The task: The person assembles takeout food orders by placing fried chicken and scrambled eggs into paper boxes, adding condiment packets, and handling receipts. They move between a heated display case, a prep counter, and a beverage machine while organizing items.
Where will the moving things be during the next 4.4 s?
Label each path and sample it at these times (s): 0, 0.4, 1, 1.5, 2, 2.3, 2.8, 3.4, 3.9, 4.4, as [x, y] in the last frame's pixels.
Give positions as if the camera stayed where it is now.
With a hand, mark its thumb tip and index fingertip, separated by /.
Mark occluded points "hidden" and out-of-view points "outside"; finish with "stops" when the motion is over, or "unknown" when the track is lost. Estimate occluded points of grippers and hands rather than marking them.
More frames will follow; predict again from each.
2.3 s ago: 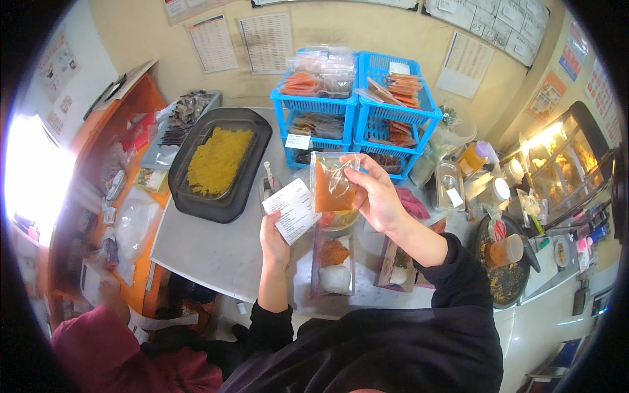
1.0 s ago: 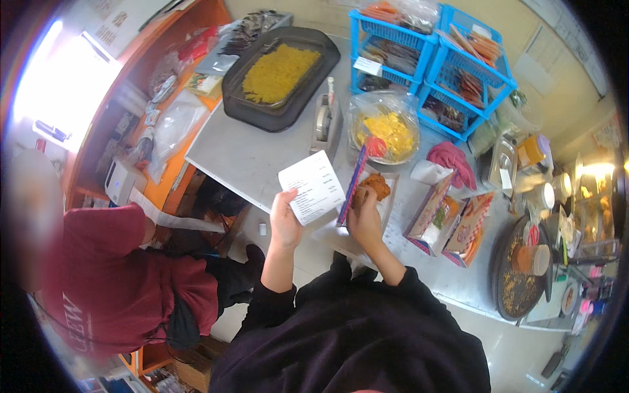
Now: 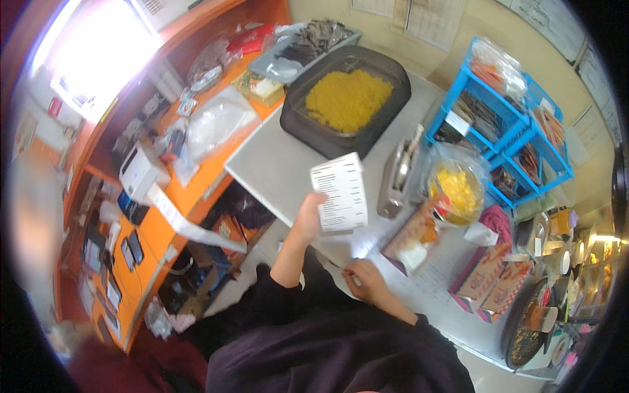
white paper receipt: [340, 193] [279, 121] [244, 87] [276, 75] [274, 161] [257, 100] [264, 116] [384, 106] [442, 143] [436, 146]
dark mesh food cover: [346, 100] [344, 101] [371, 24] [403, 24] [412, 32] [391, 22] [350, 99] stops
red scoop: [442, 206] [442, 206] [442, 206] [442, 206] [442, 206] [442, 206] [442, 206] [442, 206] [448, 198] [454, 190]
left hand: [317, 193]/[328, 187] [271, 116]/[278, 115] [236, 89]/[247, 85] [268, 74]/[275, 74] [267, 153]/[272, 154] [241, 97]/[259, 89] [254, 111]/[267, 106] [378, 125]/[393, 115] [436, 187]/[433, 166] [439, 172]/[429, 166]
right hand: [350, 269]/[349, 265] [365, 164]/[369, 169] [426, 41]/[420, 37] [434, 27]/[469, 36] [454, 38]/[465, 36] [429, 55]/[445, 41] [382, 142]/[388, 112] [455, 228]/[457, 221] [436, 206]/[441, 202] [440, 209]/[444, 204]

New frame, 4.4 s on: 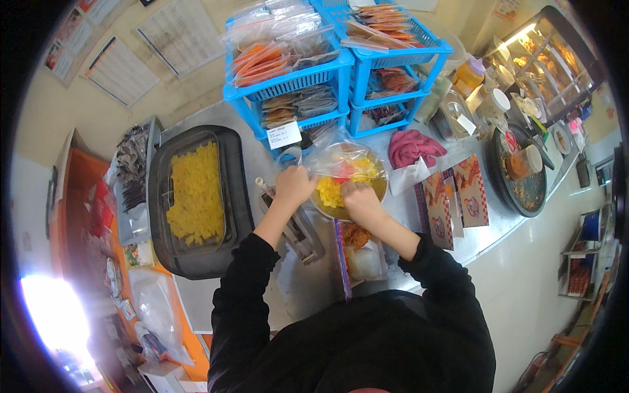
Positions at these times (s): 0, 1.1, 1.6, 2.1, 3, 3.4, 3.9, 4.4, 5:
white paper receipt: [290, 157] [286, 158] [291, 153] [309, 261] [290, 282] [297, 285] [297, 239] [278, 198] [309, 220]
red scoop: [343, 173] [333, 205] [352, 197] [385, 246] [377, 238] [381, 235] [355, 179] [332, 204] [335, 199]
paper takeout box: [360, 253] [360, 253] [360, 253] [360, 253] [349, 261] [350, 260] [356, 264] stops
left hand: [316, 176]/[303, 178] [321, 171]/[314, 169] [324, 177]/[303, 172] [343, 294]/[319, 285] [309, 286]/[304, 280] [315, 286]/[306, 280] [307, 211]/[292, 213] [315, 202]/[306, 207] [318, 196]/[311, 203]
right hand: [349, 201]/[347, 193] [345, 219]/[348, 217] [379, 195]/[381, 208] [412, 247]/[408, 253] [387, 264]/[385, 252] [401, 246]/[397, 248] [362, 199]/[365, 199] [346, 216]/[347, 214] [353, 211]/[352, 208]

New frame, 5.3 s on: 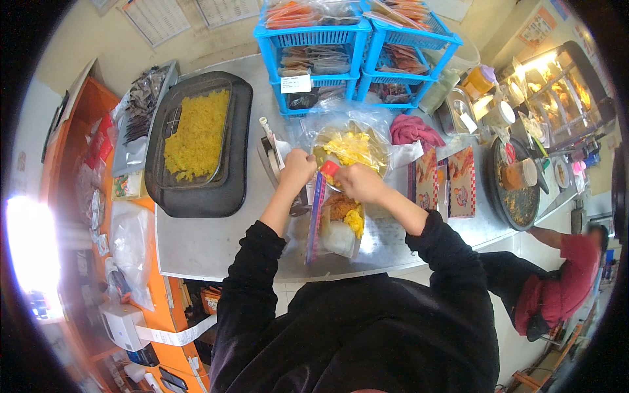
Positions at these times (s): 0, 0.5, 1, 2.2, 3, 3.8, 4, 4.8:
white paper receipt: [295, 172] [301, 170] [282, 142] [414, 253] [408, 260] [420, 267] [422, 277] [298, 105]
red scoop: [329, 170] [344, 170] [358, 160] [464, 196] [441, 186] [441, 189] [449, 185] [349, 141]
left hand: [313, 157]/[307, 165] [318, 149]/[310, 156] [311, 147]/[298, 155] [423, 227]/[418, 187] [413, 234]/[411, 190] [425, 244]/[429, 207] [429, 253]/[434, 229] [306, 141]/[295, 138]
right hand: [342, 180]/[341, 180] [354, 165]/[357, 173] [378, 165]/[381, 177] [472, 211]/[465, 220] [436, 217]/[443, 199] [441, 215]/[445, 199] [447, 212]/[450, 199] [349, 167]/[350, 157]

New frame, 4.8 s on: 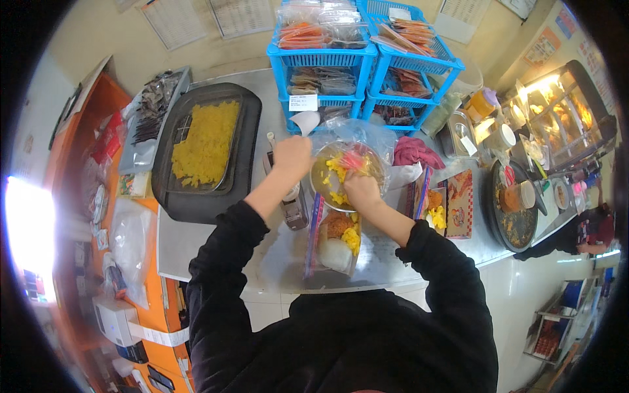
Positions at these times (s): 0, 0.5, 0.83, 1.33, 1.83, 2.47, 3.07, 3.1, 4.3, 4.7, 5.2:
white paper receipt: [306, 123] [302, 194] [306, 196] [311, 189] [301, 185] [416, 275] [440, 276] [439, 277] [442, 269] [446, 275] [381, 293]
red scoop: [352, 161] [346, 191] [340, 195] [338, 179] [348, 185] [465, 171] [444, 207] [444, 208] [434, 221] [468, 190] [324, 174]
paper takeout box: [459, 203] [459, 203] [459, 203] [459, 203] [459, 203] [459, 203] [454, 214] [453, 215] [462, 212] stops
left hand: [310, 159]/[301, 154] [322, 163]/[313, 166] [323, 162]/[315, 164] [328, 157]/[319, 161] [321, 155]/[310, 156] [414, 296]/[423, 267] [441, 257]/[436, 231] [440, 257]/[435, 233] [443, 253]/[439, 241] [444, 265]/[437, 256] [381, 297]/[373, 271]
right hand: [350, 186]/[352, 177] [357, 211]/[355, 202] [353, 191]/[351, 196] [337, 188]/[337, 188] [367, 183]/[362, 189] [505, 188]/[497, 189] [475, 216]/[470, 222] [475, 217]/[470, 223] [455, 247]/[459, 233] [489, 219]/[482, 220] [356, 191]/[363, 187]

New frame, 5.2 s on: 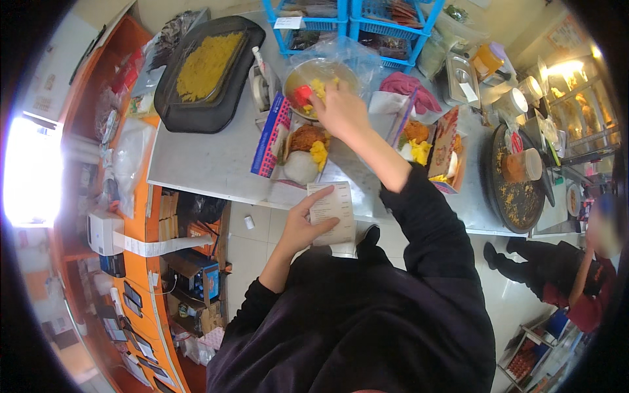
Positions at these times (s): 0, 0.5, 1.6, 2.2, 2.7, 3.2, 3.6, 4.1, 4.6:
white paper receipt: [332, 212] [354, 210] [363, 186] [358, 189] [355, 179] stops
red scoop: [304, 95] [318, 86] [318, 86] [318, 86] [318, 86] [318, 86] [318, 86] [318, 86] hidden
left hand: [336, 221]/[332, 189] [357, 217]/[358, 182] [351, 225]/[359, 187] [351, 221]/[355, 183] [347, 219]/[349, 182] [349, 219]/[345, 180] [360, 209]/[361, 175] [373, 201]/[365, 166] [286, 192]/[272, 181]
right hand: [317, 97]/[329, 99] [363, 227]/[363, 222] [357, 199]/[361, 199] [375, 199]/[376, 186] [360, 197]/[361, 193] [372, 197]/[376, 196] [392, 176]/[398, 172] [397, 175]/[400, 174] [317, 220]/[322, 215]

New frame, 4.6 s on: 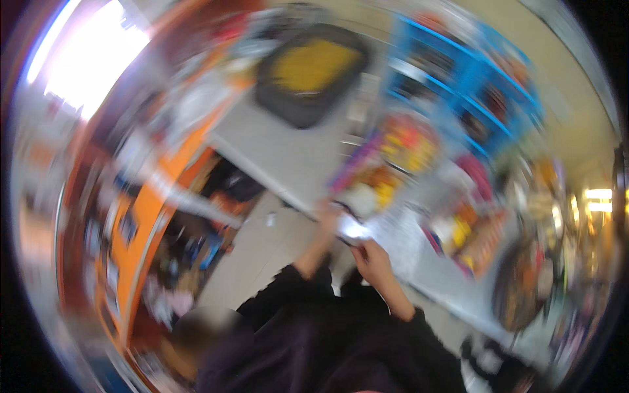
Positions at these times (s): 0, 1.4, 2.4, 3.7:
left hand: [339, 213]/[331, 198] [187, 392]/[188, 391] [127, 377]/[126, 376] [92, 347]/[89, 351]
right hand: [357, 252]/[363, 250] [162, 371]/[161, 367] [87, 335]/[81, 324] [78, 338]/[79, 338]

